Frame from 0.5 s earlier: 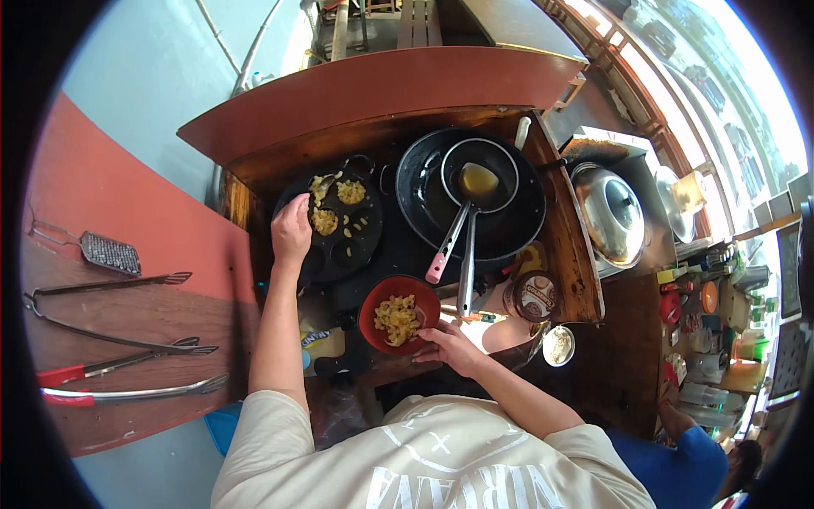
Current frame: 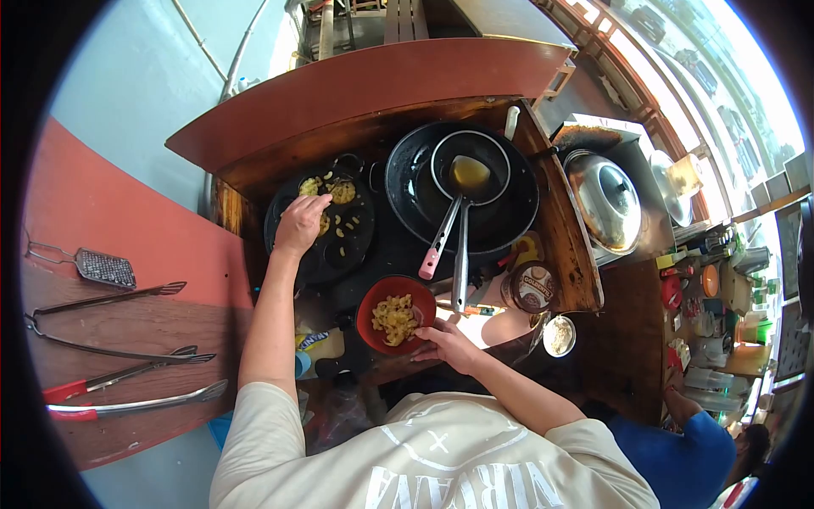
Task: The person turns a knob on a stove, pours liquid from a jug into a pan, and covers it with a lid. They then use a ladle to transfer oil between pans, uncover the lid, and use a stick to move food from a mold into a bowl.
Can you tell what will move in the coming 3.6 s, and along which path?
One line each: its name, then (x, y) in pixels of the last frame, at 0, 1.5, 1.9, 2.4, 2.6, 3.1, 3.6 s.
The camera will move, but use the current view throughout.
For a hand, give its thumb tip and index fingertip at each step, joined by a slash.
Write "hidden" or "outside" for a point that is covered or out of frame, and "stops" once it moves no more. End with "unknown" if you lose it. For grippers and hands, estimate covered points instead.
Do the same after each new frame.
metal spoon: (329, 192) (313, 201) (267, 216) (334, 206) (316, 194) (318, 183) (320, 221)
left hand: (321, 206)/(328, 197) (281, 205)/(290, 205) (248, 224)/(255, 221) (309, 221)/(312, 215) (300, 213)/(301, 205) (305, 204)/(308, 195) (292, 237)/(296, 231)

